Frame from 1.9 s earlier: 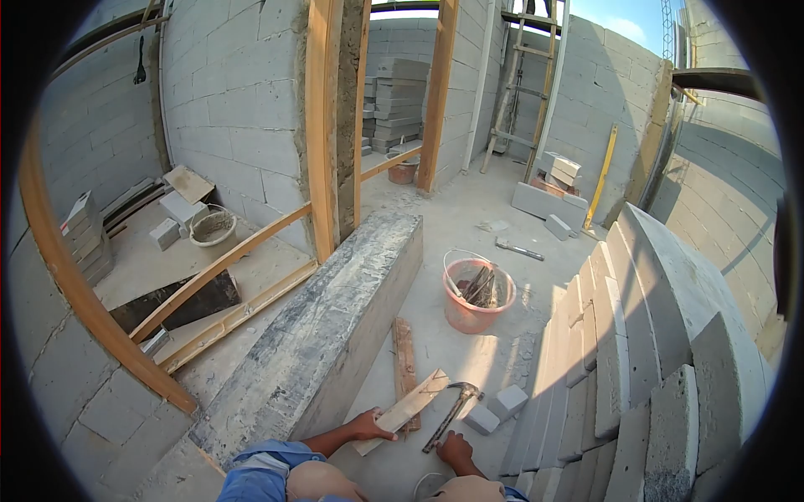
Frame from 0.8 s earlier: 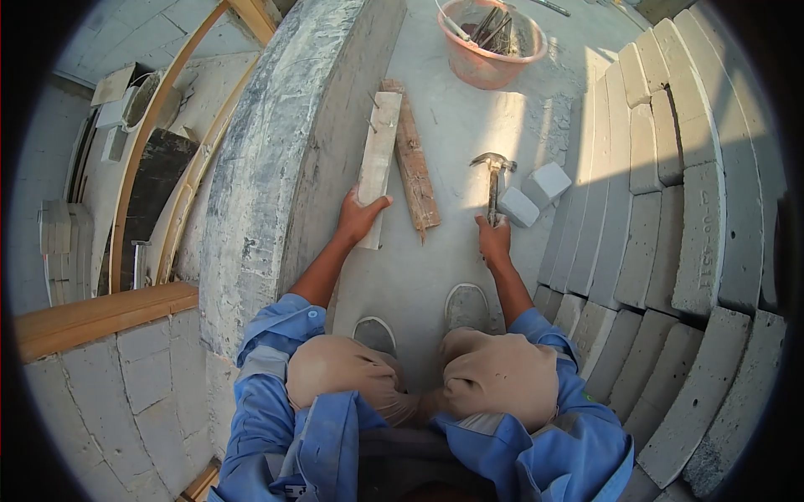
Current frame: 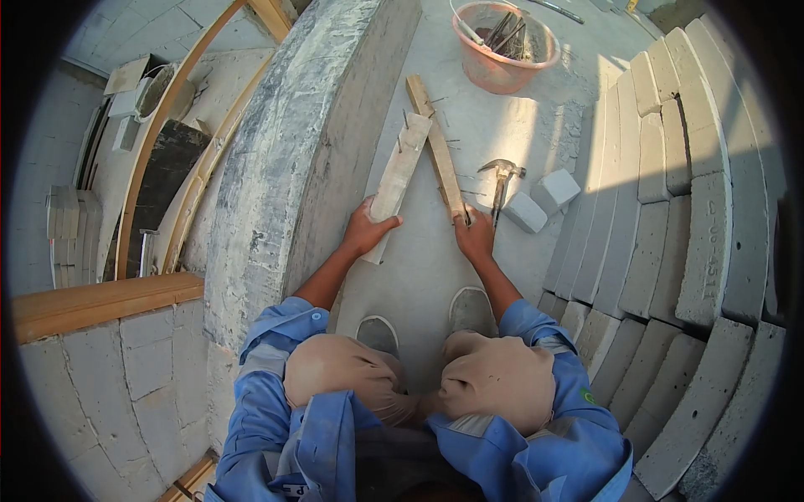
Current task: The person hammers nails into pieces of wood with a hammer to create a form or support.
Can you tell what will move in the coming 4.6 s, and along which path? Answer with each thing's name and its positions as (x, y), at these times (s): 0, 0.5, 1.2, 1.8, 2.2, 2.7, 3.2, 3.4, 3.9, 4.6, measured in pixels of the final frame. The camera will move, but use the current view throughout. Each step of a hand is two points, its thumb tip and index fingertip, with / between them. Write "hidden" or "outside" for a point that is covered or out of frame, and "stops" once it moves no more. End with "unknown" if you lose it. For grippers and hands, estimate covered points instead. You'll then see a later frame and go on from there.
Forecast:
claw hammer: (499, 196) (497, 193) (505, 190) (533, 72) (484, 120) (491, 103) (601, 75) (479, 128) (486, 137) (493, 127)
short pale wooden plank: (396, 186) (406, 185) (421, 174) (429, 169) (434, 165) (432, 168) (433, 175) (434, 171) (431, 176) (427, 175)
left hand: (400, 220)/(383, 200) (405, 219)/(387, 194) (415, 206)/(397, 180) (430, 189)/(400, 174) (431, 191)/(402, 179) (433, 189)/(403, 179) (431, 186)/(408, 186) (433, 184)/(414, 187) (434, 180)/(415, 187) (428, 175)/(412, 185)
right hand: (454, 215)/(469, 204) (474, 216)/(485, 213) (490, 225)/(495, 227) (548, 130)/(529, 138) (505, 146)/(499, 166) (522, 130)/(515, 152) (572, 121)/(549, 132) (495, 159)/(486, 183) (504, 166)/(502, 182) (500, 156)/(502, 174)

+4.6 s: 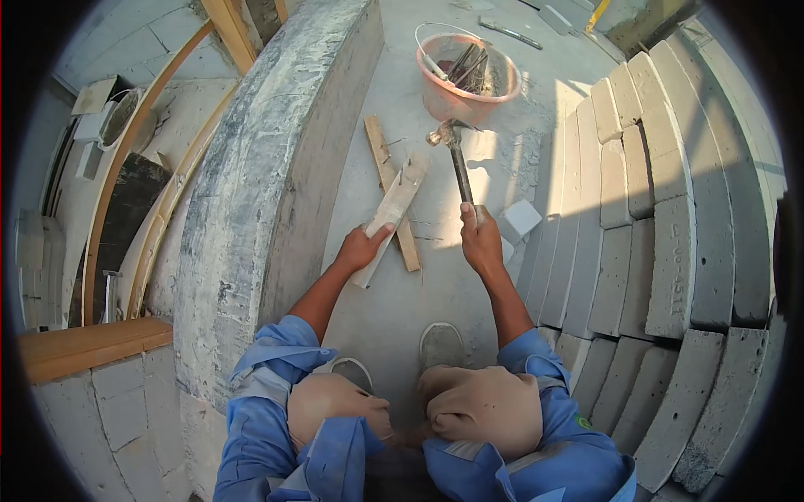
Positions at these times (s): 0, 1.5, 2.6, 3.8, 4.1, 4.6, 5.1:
claw hammer: (460, 169) (440, 193) (543, 106) (463, 148) (460, 133) (455, 164) (455, 214)
left hand: (392, 217)/(376, 226) (390, 235)/(370, 239) (394, 210)/(375, 220) (396, 212)/(376, 223) (395, 211)/(379, 220) (391, 211)/(376, 221) (386, 219)/(369, 223)
right hand: (466, 196)/(467, 213) (446, 228)/(458, 232) (512, 175)/(502, 175) (464, 204)/(470, 201) (458, 199)/(461, 200) (451, 217)/(455, 217) (457, 250)/(460, 258)

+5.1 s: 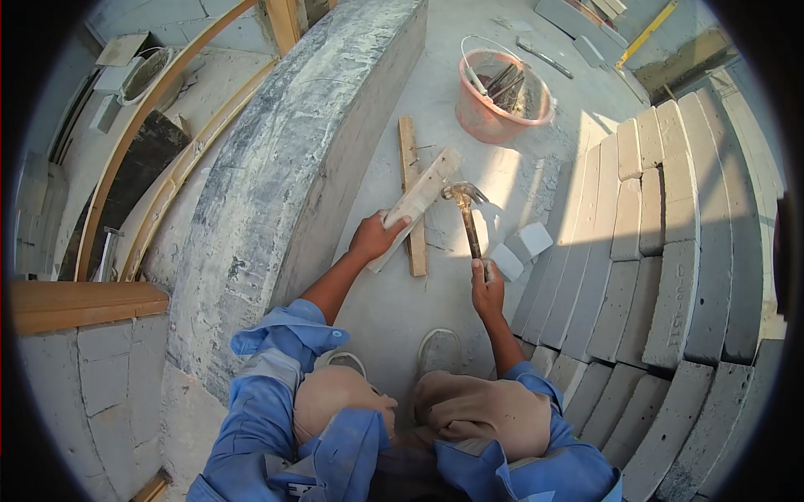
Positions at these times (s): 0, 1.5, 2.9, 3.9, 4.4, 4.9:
claw hammer: (470, 226) (480, 260) (480, 260) (480, 260) (479, 258) (487, 260)
short pale wooden plank: (413, 207) (434, 193) (456, 173) (464, 211) stops
long brown wooden plank with nails: (412, 196) (474, 168) (453, 94) (438, 186) (444, 198) (434, 210)
left hand: (409, 220)/(389, 222) (441, 253)/(446, 229) (448, 131)/(441, 109) (431, 202)/(435, 183) (432, 214)/(437, 194) (430, 222)/(435, 202)
right hand: (473, 261)/(473, 270) (500, 239)/(496, 229) (468, 262)/(485, 255) (444, 233)/(468, 233) (478, 250)/(487, 255) (488, 283)/(494, 286)

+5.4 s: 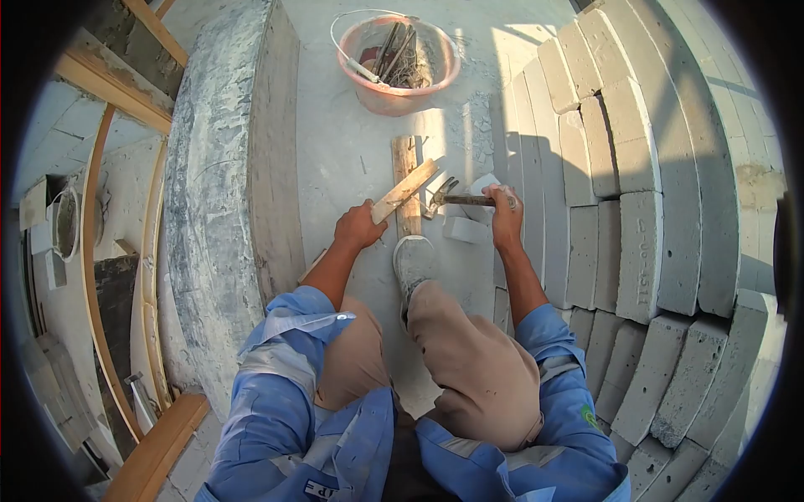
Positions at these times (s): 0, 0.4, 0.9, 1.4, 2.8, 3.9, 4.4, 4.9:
claw hammer: (465, 200) (474, 163) (418, 148) (419, 134) (437, 141) (448, 227) (450, 237) (461, 173)
long brown wooden plank with nails: (377, 213) (377, 213) (369, 218) (370, 215) (377, 213) (387, 199) (387, 199) (381, 203)
left hand: (385, 225)/(368, 208) (384, 226)/(368, 211) (385, 228)/(369, 213) (387, 223)/(368, 213) (386, 224)/(375, 206) (420, 175)/(426, 195) (427, 73)/(438, 97) (390, 225)/(375, 201)
right hand: (490, 183)/(489, 192) (497, 91)/(488, 125) (367, 58)/(388, 92) (397, 48)/(406, 66) (438, 48)/(444, 66) (497, 212)/(504, 232) (469, 203)/(482, 228) (511, 107)/(507, 137)

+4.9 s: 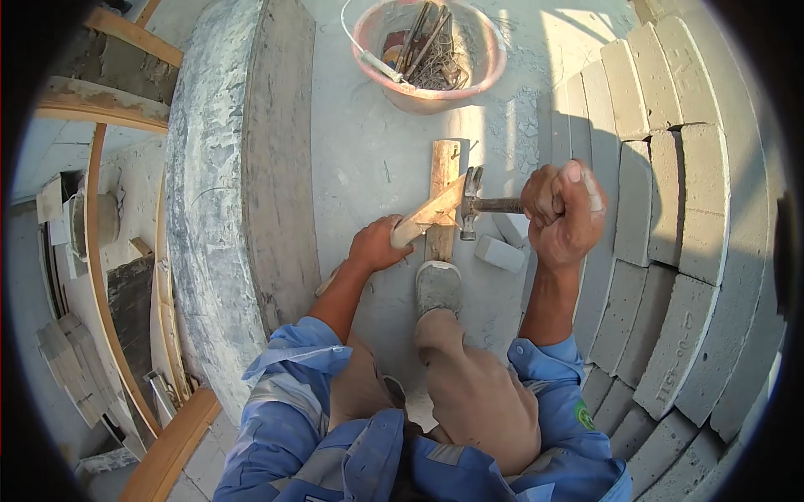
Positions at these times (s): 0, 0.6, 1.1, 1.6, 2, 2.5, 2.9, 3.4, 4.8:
claw hammer: (498, 206) (470, 142) (456, 118) (462, 117) (451, 118) (462, 120) (467, 122) (464, 133) (463, 133)
long brown wooden plank with nails: (400, 235) (407, 212) (404, 213) (404, 215) (406, 216) (398, 214) stops
left hand: (413, 249)/(398, 218) (412, 228)/(400, 204) (415, 227)/(400, 206) (417, 225)/(400, 205) (417, 229)/(403, 210) (413, 225)/(398, 208) (415, 224)/(401, 206) (410, 223)/(397, 201) (411, 221)/(401, 198)
right hand: (578, 163)/(564, 202) (460, 32)/(474, 57) (421, 17)/(426, 37) (430, 16)/(434, 33) (423, 14)/(423, 32) (456, 15)/(455, 34) (468, 9)/(468, 32) (494, 35)/(493, 57) (497, 39)/(496, 64)

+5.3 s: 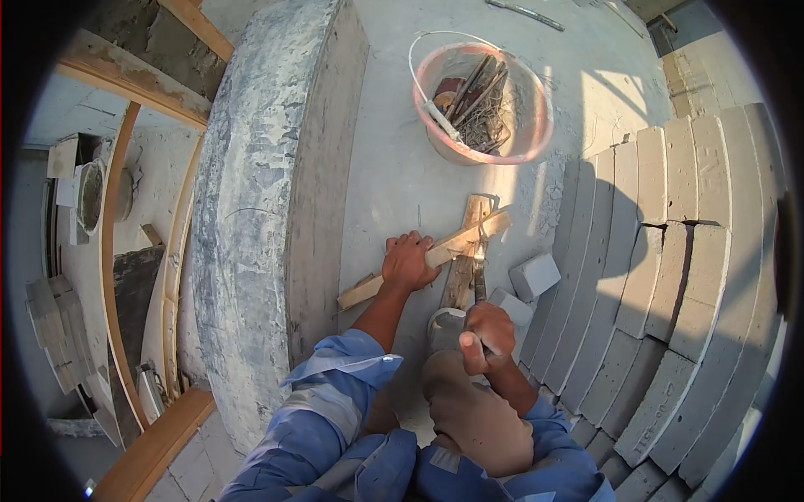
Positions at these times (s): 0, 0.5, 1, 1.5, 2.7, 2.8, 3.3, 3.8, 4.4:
claw hammer: (480, 282) (514, 333) (506, 344) (504, 351) (510, 359) (509, 359) (507, 352) (506, 341) (507, 328)
short pale wooden plank: (467, 256) (467, 256) (467, 256) (470, 257) (556, 267) (515, 280) (470, 281) stops
long brown wooden plank with nails: (428, 259) (431, 259) (410, 236) (397, 252) (397, 252) (397, 252) (397, 252) (388, 241) (411, 301)
bent dark nail: (487, 216) (514, 237) stops
left hand: (436, 267)/(429, 244) (436, 267)/(434, 246) (420, 246)/(403, 228) (462, 280)/(477, 274) (546, 292)/(535, 250) (536, 281)/(508, 245) (466, 281)/(446, 269) (383, 268)/(369, 253) (384, 321)/(387, 297)
right hand: (522, 258)/(521, 279) (552, 346)/(541, 359) (540, 325)/(531, 342) (544, 340)/(531, 353) (555, 355)/(539, 364) (554, 352)/(538, 362) (552, 343)/(536, 352) (538, 315)/(523, 327) (551, 288)/(531, 306)

